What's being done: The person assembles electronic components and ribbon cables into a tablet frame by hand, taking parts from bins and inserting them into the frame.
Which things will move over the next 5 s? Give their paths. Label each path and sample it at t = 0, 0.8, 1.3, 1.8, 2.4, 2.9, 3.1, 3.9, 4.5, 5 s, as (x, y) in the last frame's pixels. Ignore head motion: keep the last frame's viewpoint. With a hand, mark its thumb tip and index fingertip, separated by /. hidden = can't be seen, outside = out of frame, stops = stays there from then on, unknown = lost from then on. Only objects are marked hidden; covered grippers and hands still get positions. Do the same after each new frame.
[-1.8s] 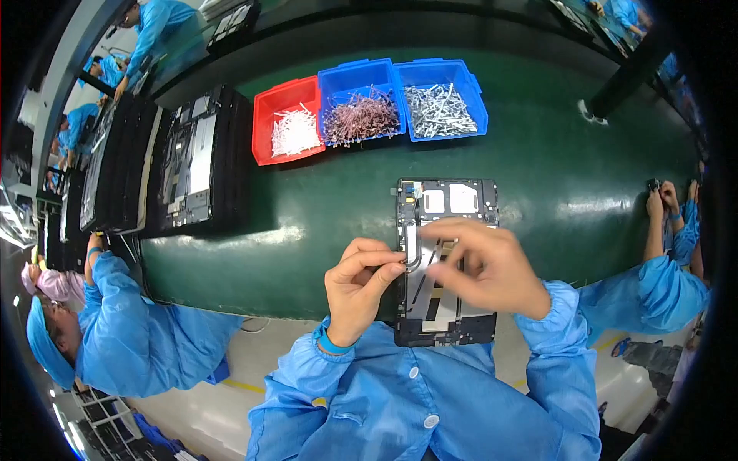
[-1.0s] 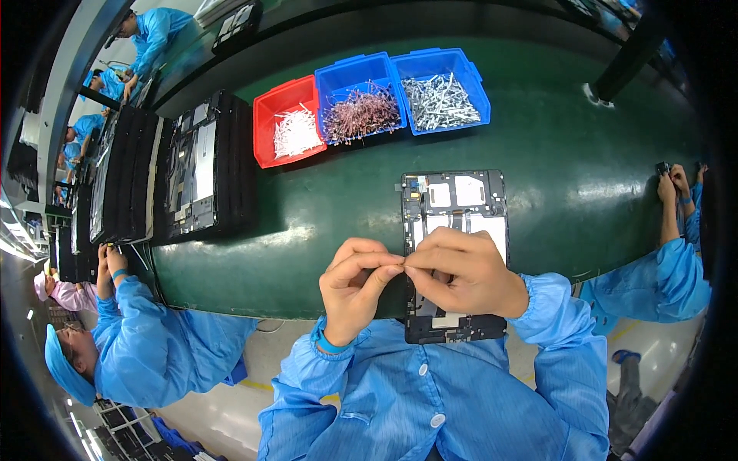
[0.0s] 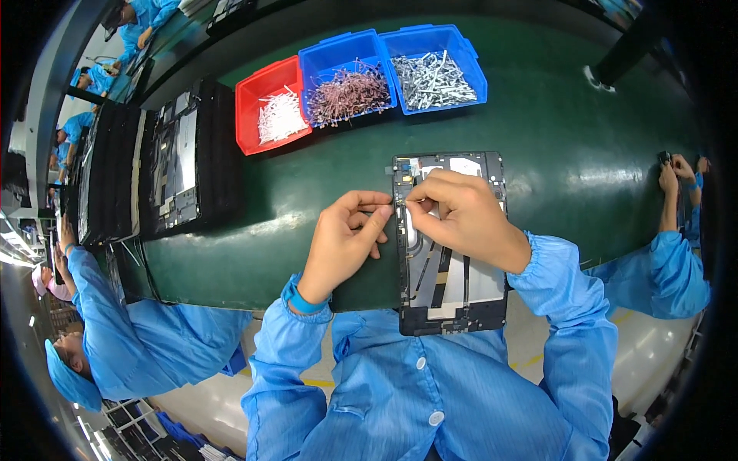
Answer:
small silver strip: hidden hidden hidden hidden hidden hidden (444, 89) (402, 160) (380, 149) (388, 163)
left hand: (389, 208)/(387, 199) (391, 209)/(387, 210) (389, 211)/(384, 211) (388, 212)/(382, 209) (402, 206)/(389, 199) (404, 205)/(396, 201) (407, 194)/(398, 192) (391, 172)/(388, 158) (377, 163)/(381, 160) (378, 160)/(382, 158)
right hand: (415, 208)/(414, 200) (417, 214)/(416, 209) (415, 218)/(425, 216) (418, 217)/(418, 211) (430, 212)/(435, 206) (442, 87)/(446, 83) (451, 91)/(453, 89) (420, 165)/(418, 155) (400, 162)/(395, 146) (402, 164)/(406, 161)

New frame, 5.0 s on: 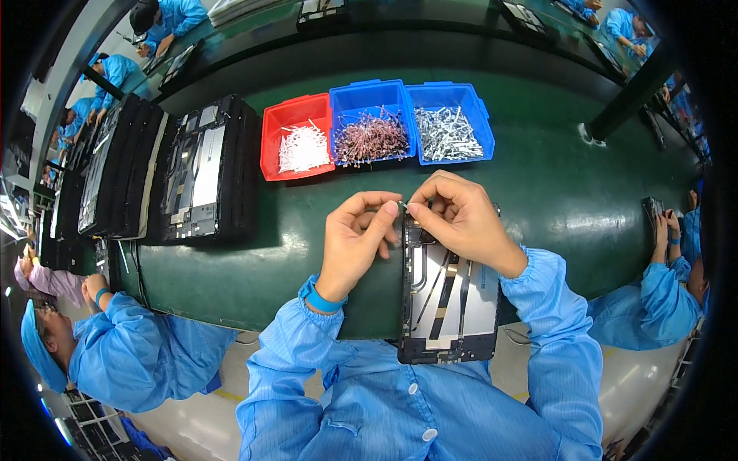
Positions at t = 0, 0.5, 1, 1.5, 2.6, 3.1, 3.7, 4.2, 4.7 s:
black tablet frame on foam pad: (451, 287) (451, 287) (451, 287) (454, 292) (379, 217) (383, 218) (387, 222) stops
small silver strip: (404, 206) (415, 203) (477, 222) (486, 246) (433, 296) (433, 296) (435, 300) (429, 295) (440, 298)
left hand: (396, 203)/(397, 201) (289, 158)/(294, 162) (394, 300)/(383, 256) (452, 278)/(456, 279) (389, 261)/(378, 229) (392, 256)/(379, 223) (393, 258)/(378, 224) (398, 260)/(380, 224) (403, 266)/(388, 227)
right hand: (416, 209)/(419, 206) (426, 208)/(429, 205) (481, 221)/(483, 223) (490, 248)/(491, 248) (439, 297)/(443, 291) (438, 296)/(446, 292) (439, 298)/(453, 295) (434, 281)/(434, 274) (442, 288)/(443, 271)

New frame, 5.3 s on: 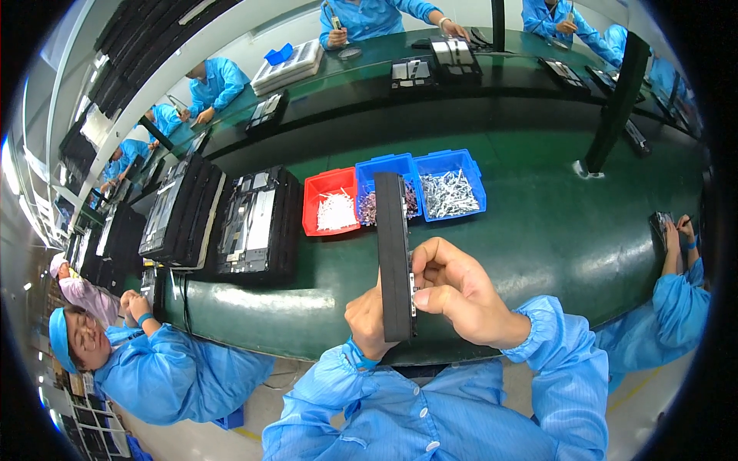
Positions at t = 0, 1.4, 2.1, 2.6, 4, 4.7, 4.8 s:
black tablet frame on foam pad: (395, 257) (431, 271) (238, 209) (242, 211) stops
thin pinkish cable: hidden hidden hidden hidden hidden (402, 236) (427, 260)
left hand: (408, 299)/(401, 282) (344, 292)/(386, 286) (215, 252)/(223, 274) (217, 251)/(227, 264) (382, 238)/(384, 229) (400, 249)/(399, 237) (412, 255)/(413, 249)
right hand: (415, 303)/(412, 270) (469, 240)/(457, 247) (442, 263)/(440, 268) (443, 266)/(442, 270) (442, 269)/(443, 274) (443, 271)/(442, 273) (446, 266)/(444, 257)

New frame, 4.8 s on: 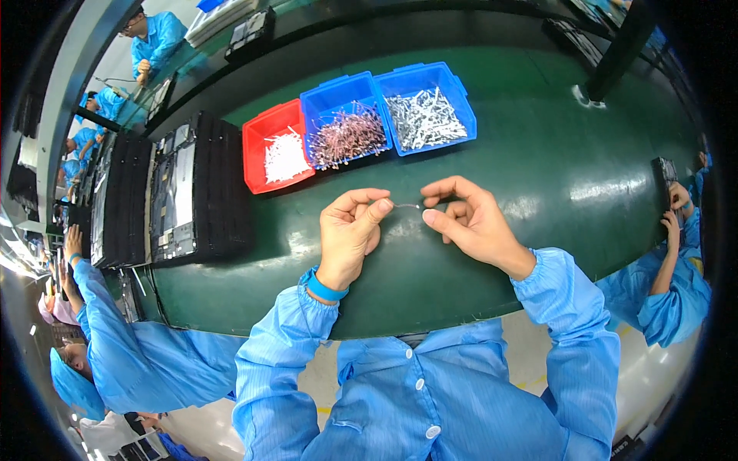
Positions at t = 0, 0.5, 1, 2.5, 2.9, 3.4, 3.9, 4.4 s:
black tablet frame on foam pad: (575, 44) (575, 44) (575, 44) (575, 44) (575, 44) (575, 44) (575, 44) (519, 25)
thin pinkish cable: (406, 206) (420, 229) (418, 222) (425, 229) (426, 229) (428, 217) (404, 205) (414, 207)
left hand: (386, 203)/(386, 195) (404, 224)/(405, 215) (408, 221)/(408, 215) (418, 234)/(416, 216) (415, 234)/(416, 219) (409, 223)/(408, 212) (387, 209)/(386, 202) (399, 207)/(397, 199)
right hand: (431, 213)/(427, 201) (427, 234)/(415, 227) (425, 229)/(427, 225) (433, 236)/(431, 230) (433, 234)/(434, 229) (444, 224)/(447, 215) (551, 86)/(560, 83) (547, 47)/(549, 58)

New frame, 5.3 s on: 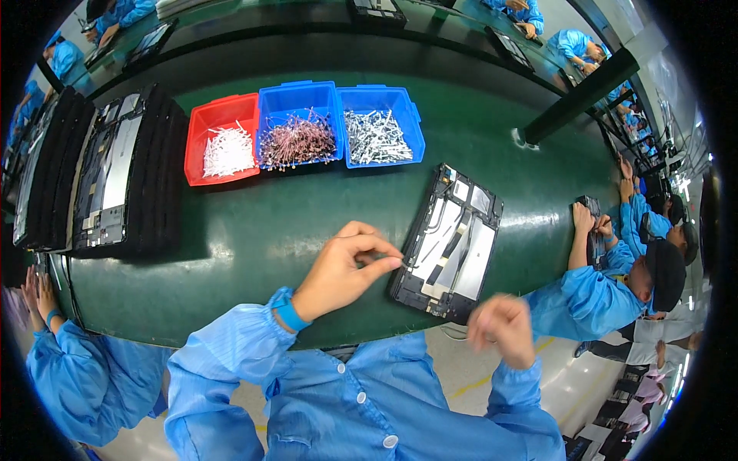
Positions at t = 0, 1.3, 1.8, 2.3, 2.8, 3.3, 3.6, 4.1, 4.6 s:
thin pinkish cable: (407, 264) (353, 295) (335, 288) (324, 268) stops
left hand: (393, 264)/(396, 256) (330, 301)/(331, 293) (318, 296)/(323, 284) (312, 271)/(310, 268) stops
right hand: (481, 314)/(474, 320) (358, 314)/(354, 285) (351, 294)/(349, 286) (344, 278)/(344, 271) (342, 279)/(343, 272) (341, 280)/(345, 276) (341, 284)/(347, 279) (340, 289)/(351, 280) (347, 279)/(350, 275)

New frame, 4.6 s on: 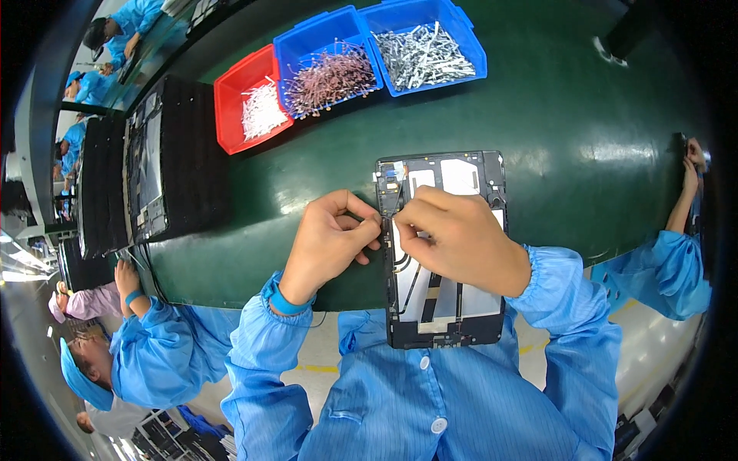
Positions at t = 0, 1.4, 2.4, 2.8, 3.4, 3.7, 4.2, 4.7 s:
black tablet frame on foam pad: (443, 249) (443, 249) (443, 249) (443, 249) (443, 249) (446, 249) (436, 255) (342, 179)
small silver strip: hidden (423, 67) (393, 181) (427, 111) (478, 156) (483, 210) (490, 196) (360, 338)
left hand: (377, 222)/(371, 219) (375, 196)/(366, 201) (383, 182)/(389, 179) (306, 136)/(319, 135) (369, 244)/(357, 213) (406, 273)/(388, 226) (428, 247)/(429, 214) (370, 226)/(337, 206)
right hand: (411, 230)/(413, 225) (434, 60)/(435, 51) (406, 180)/(404, 171) (437, 117)/(438, 112) (480, 162)/(483, 163) (479, 215)/(488, 217) (500, 195)/(505, 192) (371, 338)/(380, 319)

